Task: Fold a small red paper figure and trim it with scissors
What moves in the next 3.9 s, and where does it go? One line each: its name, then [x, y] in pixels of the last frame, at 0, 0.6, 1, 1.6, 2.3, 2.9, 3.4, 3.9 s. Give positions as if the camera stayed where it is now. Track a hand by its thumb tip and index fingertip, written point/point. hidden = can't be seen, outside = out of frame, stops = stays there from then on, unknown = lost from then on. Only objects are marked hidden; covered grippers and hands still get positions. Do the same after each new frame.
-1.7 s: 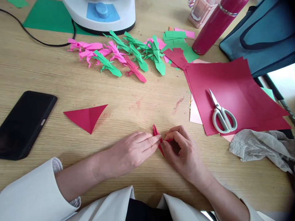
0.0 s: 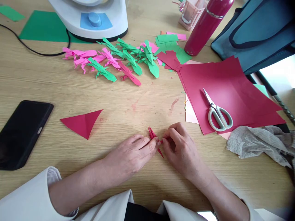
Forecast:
left hand: [147, 155]/[159, 147] [145, 154]/[160, 145] [145, 153]/[162, 145] [147, 154]/[161, 145] [150, 153]/[161, 144] [147, 152]/[163, 146] [140, 146]/[157, 144] [148, 147]/[154, 146]
right hand: [165, 138]/[164, 142] [170, 135]/[168, 136] [170, 145]/[164, 143] [167, 154]/[160, 142] [171, 151]/[165, 139] [178, 144]/[170, 136] [163, 152]/[155, 149] [164, 143]/[158, 141]

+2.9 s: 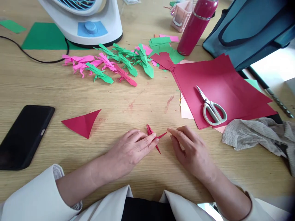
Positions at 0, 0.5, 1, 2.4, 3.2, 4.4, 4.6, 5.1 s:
left hand: [145, 148]/[160, 141] [138, 142]/[154, 140] [146, 143]/[151, 142] [152, 145]/[150, 147] [149, 143]/[148, 145] [148, 141]/[147, 145] stops
right hand: [174, 139]/[166, 132] [160, 147]/[153, 145] [161, 139]/[155, 137] [158, 143]/[150, 142] stops

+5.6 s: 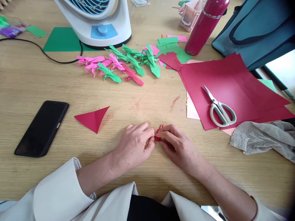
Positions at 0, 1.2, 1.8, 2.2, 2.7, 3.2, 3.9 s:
left hand: [150, 138]/[151, 140] [149, 138]/[151, 140] [151, 138]/[153, 140] [151, 142]/[154, 142] [147, 146]/[157, 143] [148, 150]/[157, 146] [148, 151]/[157, 145]

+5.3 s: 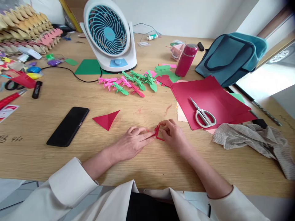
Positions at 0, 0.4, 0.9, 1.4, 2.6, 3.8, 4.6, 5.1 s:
left hand: [145, 142]/[156, 137] [145, 145]/[156, 137] [140, 138]/[150, 133] [141, 139]/[149, 134] [149, 142]/[157, 136] [148, 142]/[157, 136] stops
right hand: [163, 130]/[159, 127] [160, 133]/[155, 132] [159, 138]/[151, 137] [159, 140]/[151, 138] [163, 134]/[158, 135] [167, 132]/[167, 133] [168, 134]/[165, 135] [165, 134]/[166, 136]

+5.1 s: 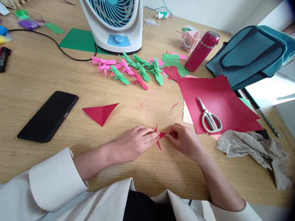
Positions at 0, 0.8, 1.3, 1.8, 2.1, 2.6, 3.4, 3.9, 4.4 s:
right hand: [168, 135]/[169, 138] [165, 134]/[170, 138] [165, 134]/[172, 138] [165, 135]/[172, 137] [165, 135]/[171, 137] [164, 136]/[170, 136] [165, 137]/[163, 140] [164, 140]/[161, 141] [164, 148]/[158, 140]

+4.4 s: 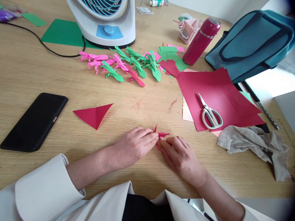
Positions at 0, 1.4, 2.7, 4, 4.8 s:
left hand: [151, 145]/[160, 140] [154, 144]/[162, 138] [157, 147]/[161, 137] [157, 147]/[159, 147] [157, 127]/[156, 128]
right hand: [164, 149]/[158, 141] [168, 153]/[160, 140] [169, 156]/[163, 145] [166, 148]/[158, 139] [169, 148]/[159, 138]

